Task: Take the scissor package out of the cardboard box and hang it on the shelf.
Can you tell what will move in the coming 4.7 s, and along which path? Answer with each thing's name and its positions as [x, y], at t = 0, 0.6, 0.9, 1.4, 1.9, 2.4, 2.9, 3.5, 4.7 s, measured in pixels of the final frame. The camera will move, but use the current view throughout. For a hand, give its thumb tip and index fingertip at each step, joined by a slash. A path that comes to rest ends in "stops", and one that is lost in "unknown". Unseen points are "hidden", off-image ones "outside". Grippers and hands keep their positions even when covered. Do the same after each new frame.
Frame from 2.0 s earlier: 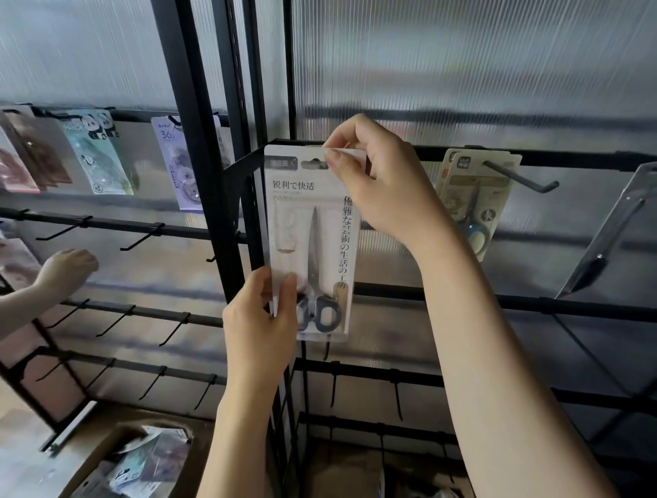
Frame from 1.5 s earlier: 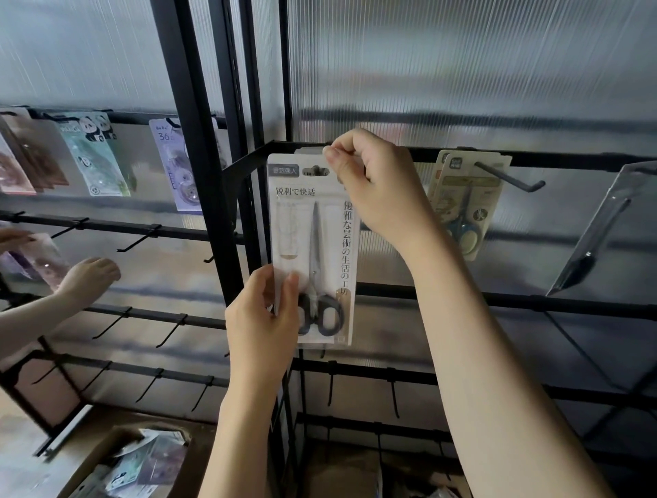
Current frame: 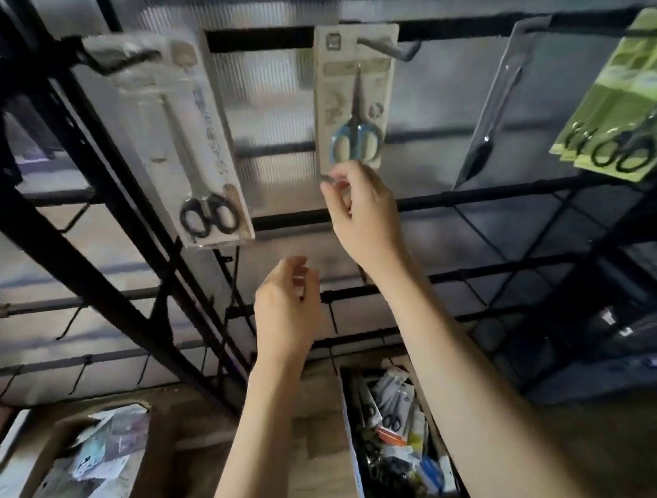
white scissor package with Japanese text: hidden [371, 392] [371, 392] [371, 392] [369, 395] [365, 396] [367, 396] [401, 411] [485, 294]
white and orange scissor package: [397, 413] [397, 413] [397, 413] [397, 413] [397, 413] [398, 413] [397, 411] [423, 413] [530, 302]
left hand: [309, 265]/[306, 254] [415, 411]/[413, 403] [397, 427]/[394, 415] [388, 412]/[383, 397] [381, 404]/[367, 385] [374, 407]/[362, 389] [374, 403]/[364, 392] [398, 419]/[399, 420] [496, 337]/[471, 313]
right hand: [327, 183]/[334, 178] [445, 403]/[443, 394] [437, 439]/[437, 431] [414, 419]/[414, 411] [410, 422]/[412, 415] [396, 410]/[411, 404] [392, 413]/[402, 416] [421, 416]/[423, 415] [517, 310]/[519, 301]

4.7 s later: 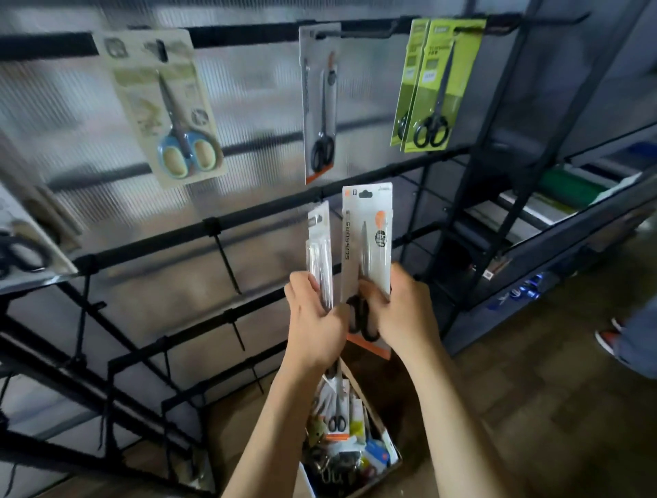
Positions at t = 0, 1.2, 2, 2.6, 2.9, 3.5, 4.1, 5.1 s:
white scissor package with Japanese text: [322, 272] [311, 182] [317, 175] [251, 186] [249, 188] [9, 205] outside outside
white and orange scissor package: [366, 269] [392, 161] [387, 132] [332, 115] [332, 110] [324, 109] stops
left hand: [348, 308]/[324, 292] [277, 177]/[274, 157] [292, 165]/[292, 182] [226, 176]/[226, 177] [224, 176]/[212, 168] outside outside outside
right hand: [365, 280]/[369, 271] [398, 163]/[393, 182] [392, 122]/[404, 152] [338, 107]/[331, 116] [334, 127]/[351, 124] [244, 215]/[259, 185] [174, 261]/[190, 224] [209, 282]/[225, 242]

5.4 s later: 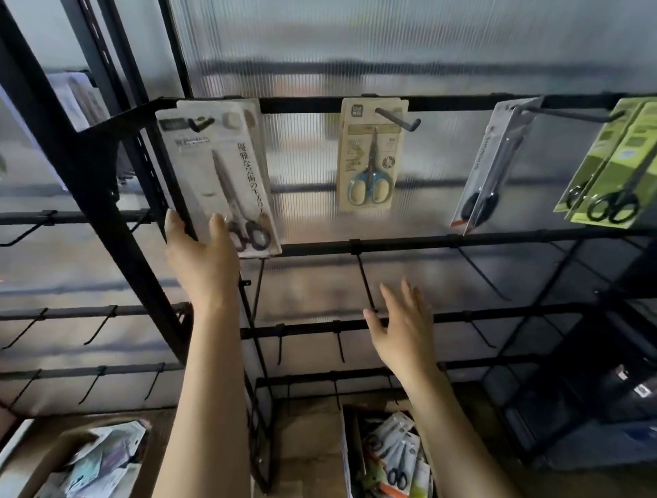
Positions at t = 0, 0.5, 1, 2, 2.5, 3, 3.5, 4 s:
white scissor package with Japanese text: [224, 187] [319, 187] stops
white and orange scissor package: [401, 465] [401, 465] [401, 465] [401, 465] [402, 467] [402, 468] [403, 476] [437, 482]
white and orange scissor package: [388, 434] [388, 434] [388, 434] [388, 434] [394, 435] [392, 441] [394, 447] [404, 454]
left hand: [214, 209]/[188, 212] [395, 385]/[373, 361] [428, 478]/[414, 441] [394, 444]/[383, 429] [388, 445]/[376, 428] [392, 455]/[373, 426] [386, 447]/[379, 443] [388, 461]/[389, 449]
right hand: [367, 307]/[381, 280] [446, 411]/[463, 388] [455, 493]/[466, 467] [405, 459]/[410, 440] [405, 460]/[415, 449] [401, 460]/[417, 448] [409, 472]/[417, 467] [441, 483]/[441, 480]

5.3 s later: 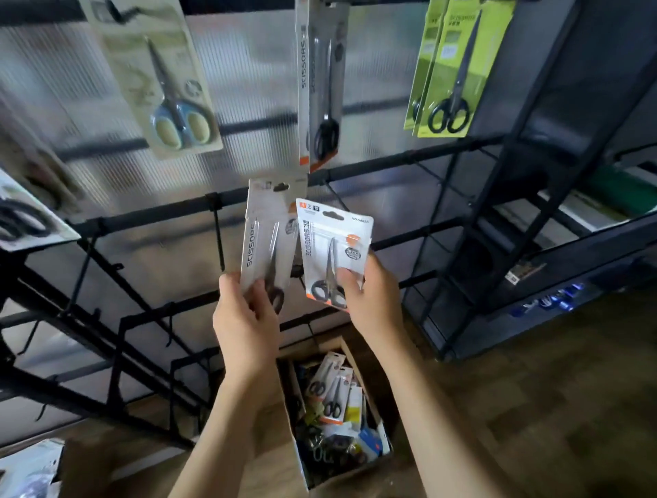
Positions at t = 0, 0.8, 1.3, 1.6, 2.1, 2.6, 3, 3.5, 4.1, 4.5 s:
white and orange scissor package: [333, 257] [411, 24] [398, 11] outside [395, 9] [349, 20] outside stops
white and orange scissor package: [270, 252] [234, 125] [232, 151] [222, 161] [217, 164] [226, 155] [295, 118] [368, 113] [359, 120] [340, 102]
left hand: [256, 279]/[251, 282] [225, 168]/[221, 173] [225, 186]/[221, 189] [216, 193]/[210, 192] [214, 195]/[209, 195] [218, 187]/[216, 187] [280, 139]/[278, 148] [354, 122]/[350, 137] [345, 126]/[340, 146] [328, 112]/[327, 131]
right hand: [344, 267]/[348, 255] [398, 96]/[403, 88] [391, 93]/[390, 91] [391, 91]/[384, 83] [390, 91]/[384, 99] [359, 82]/[355, 84] [378, 103]/[391, 99] [422, 153]/[428, 142] [410, 175]/[415, 164] [406, 186]/[414, 169]

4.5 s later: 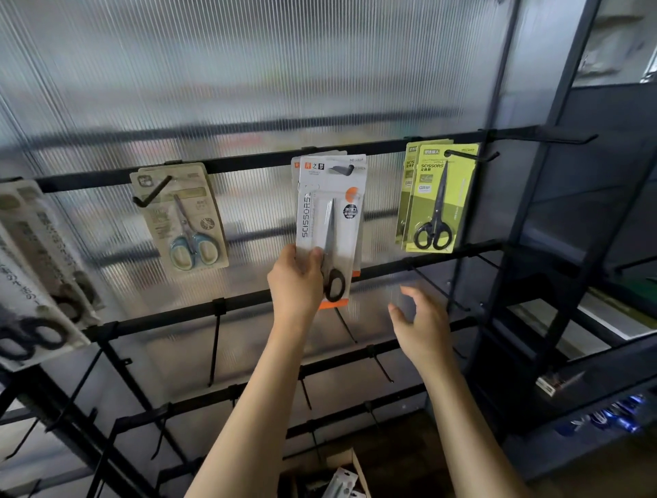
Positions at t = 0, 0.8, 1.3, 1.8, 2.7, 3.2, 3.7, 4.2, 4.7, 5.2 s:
white and orange scissor package: [328, 231] [292, 227] stops
white and orange scissor package: [340, 484] [340, 484] [340, 484] [340, 484] outside outside outside outside outside outside
left hand: [314, 244]/[312, 260] [333, 356]/[317, 351] outside outside outside outside/[319, 490] outside/[315, 491] outside/[319, 493] outside outside
right hand: [392, 303]/[401, 285] [378, 404]/[393, 379] outside outside outside outside outside/[354, 490] outside/[351, 487] outside outside

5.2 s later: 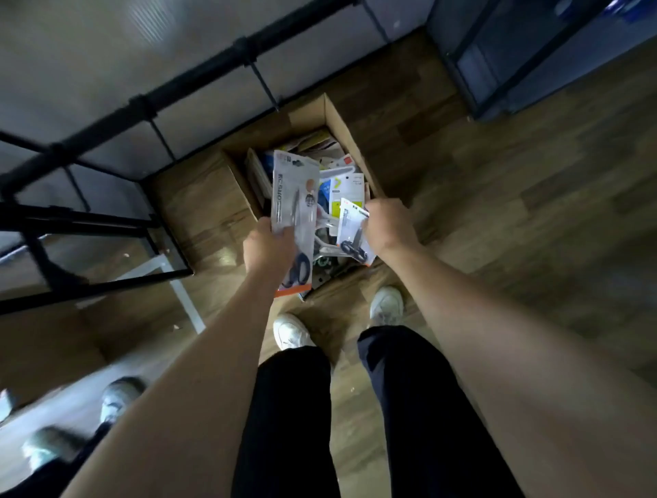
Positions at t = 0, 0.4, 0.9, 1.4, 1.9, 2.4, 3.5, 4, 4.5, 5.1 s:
white and orange scissor package: [355, 232] [353, 198] hidden hidden hidden hidden hidden hidden hidden hidden
white and orange scissor package: [294, 223] [271, 139] hidden hidden hidden hidden hidden hidden hidden hidden
left hand: [284, 227]/[280, 229] [251, 194]/[251, 201] unknown
right hand: [371, 221]/[369, 214] [392, 167]/[400, 175] unknown

